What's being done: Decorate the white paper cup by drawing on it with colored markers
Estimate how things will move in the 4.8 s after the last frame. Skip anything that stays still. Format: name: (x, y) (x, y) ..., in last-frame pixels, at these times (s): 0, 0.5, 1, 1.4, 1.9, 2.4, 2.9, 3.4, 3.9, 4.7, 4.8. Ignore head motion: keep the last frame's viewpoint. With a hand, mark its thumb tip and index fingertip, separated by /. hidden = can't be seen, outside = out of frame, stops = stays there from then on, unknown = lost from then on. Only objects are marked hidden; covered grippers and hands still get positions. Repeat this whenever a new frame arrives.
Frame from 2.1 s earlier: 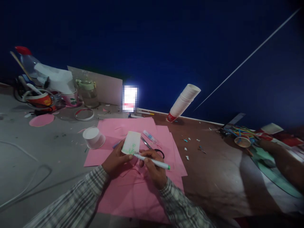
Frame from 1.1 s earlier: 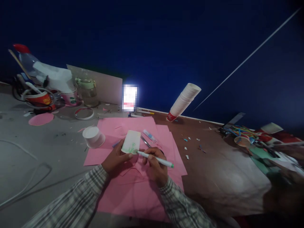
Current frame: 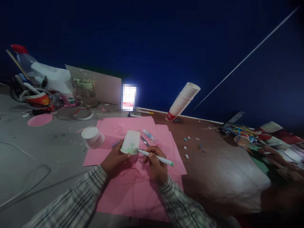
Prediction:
white paper cup with green drawings: (131, 142) (130, 142) (131, 142) (131, 142) (131, 142) (131, 143) (134, 146) (140, 152) (141, 152) (135, 144) (135, 144)
white marker with green end: (155, 157) (155, 159) (155, 159) (156, 158) (158, 157) (156, 158) (155, 152) (156, 149) (157, 153) (159, 159) (159, 160)
left hand: (135, 154)/(133, 142) (134, 154)/(133, 142) (133, 153)/(133, 142) (133, 153)/(133, 142) (131, 153)/(133, 142) (131, 154)/(134, 142) (128, 156)/(139, 143) (133, 160)/(142, 148) (136, 163)/(142, 148) (136, 156)/(137, 139) (135, 156)/(137, 139)
right hand: (148, 152)/(144, 154) (147, 153)/(144, 155) (146, 154)/(144, 156) (149, 153)/(146, 155) (151, 152)/(147, 153) (149, 152)/(146, 154) (149, 146)/(148, 139) (146, 146)/(147, 137) unknown

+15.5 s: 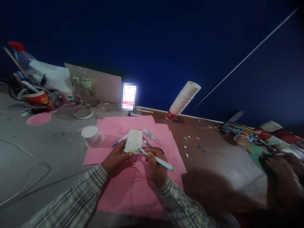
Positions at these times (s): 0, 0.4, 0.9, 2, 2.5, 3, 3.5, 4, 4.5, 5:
white paper cup with green drawings: (134, 142) (134, 141) (134, 141) (131, 139) (131, 140) (140, 147) (146, 147) (143, 157) (139, 150) (143, 147)
white marker with green end: (157, 160) (157, 161) (165, 153) (153, 157) (157, 149) (159, 145) (166, 144) (163, 148) (159, 146) (162, 146)
left hand: (135, 152)/(135, 139) (135, 152)/(136, 139) (136, 152)/(136, 139) (131, 149)/(133, 139) (133, 151)/(128, 136) (135, 159)/(129, 139) (122, 142)/(123, 140) (135, 165)/(142, 152) (138, 163)/(136, 146) (125, 143)/(128, 146)
right hand: (149, 151)/(143, 152) (147, 153)/(141, 154) (159, 145)/(153, 141) (146, 147)/(144, 142) (149, 145)/(149, 135) (148, 144)/(151, 133) (157, 147)/(158, 133) (156, 159)/(153, 139) (148, 149)/(150, 134) (152, 144)/(154, 132)

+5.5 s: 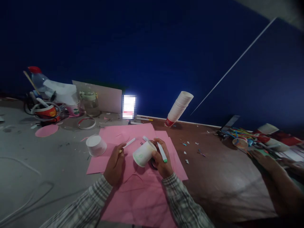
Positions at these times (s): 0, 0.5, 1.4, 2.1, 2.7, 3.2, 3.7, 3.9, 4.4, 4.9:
white paper cup with green drawings: (144, 154) (144, 153) (143, 154) (137, 167) (142, 166) (145, 161) (144, 160) (143, 160) (141, 165) hidden
white marker with green end: (162, 151) (160, 153) (159, 154) (155, 159) (159, 157) (163, 154) (161, 155) (161, 154) (160, 156) (164, 153)
left hand: (124, 150)/(126, 145) (125, 152)/(128, 149) (128, 155)/(131, 158) unknown
right hand: (152, 151)/(153, 140) (150, 152)/(152, 142) (149, 153)/(151, 142) (146, 161)/(144, 147) (150, 159)/(147, 146) (154, 155)/(152, 142) (152, 155)/(151, 142) (152, 155)/(151, 142) (151, 159)/(148, 145) (155, 147)/(155, 142)

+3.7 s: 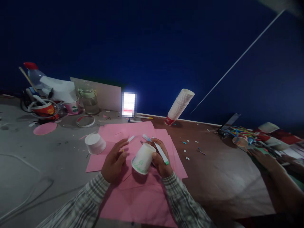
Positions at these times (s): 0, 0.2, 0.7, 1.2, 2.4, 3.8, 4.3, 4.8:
white paper cup with green drawings: (143, 158) (143, 158) (141, 164) hidden (142, 152) stops
white marker with green end: (161, 153) (161, 153) (160, 154) (164, 152) (153, 154) (157, 161) (157, 166) hidden
small yellowish marker cap: (122, 150) (122, 150) (122, 150) (122, 150) hidden (134, 161) (136, 167) (134, 166)
right hand: (152, 153)/(151, 141) (152, 153)/(151, 141) (151, 158)/(148, 144) (155, 146)/(154, 140) (142, 153)/(146, 140) (150, 158)/(146, 161) (145, 163)/(141, 168) unknown

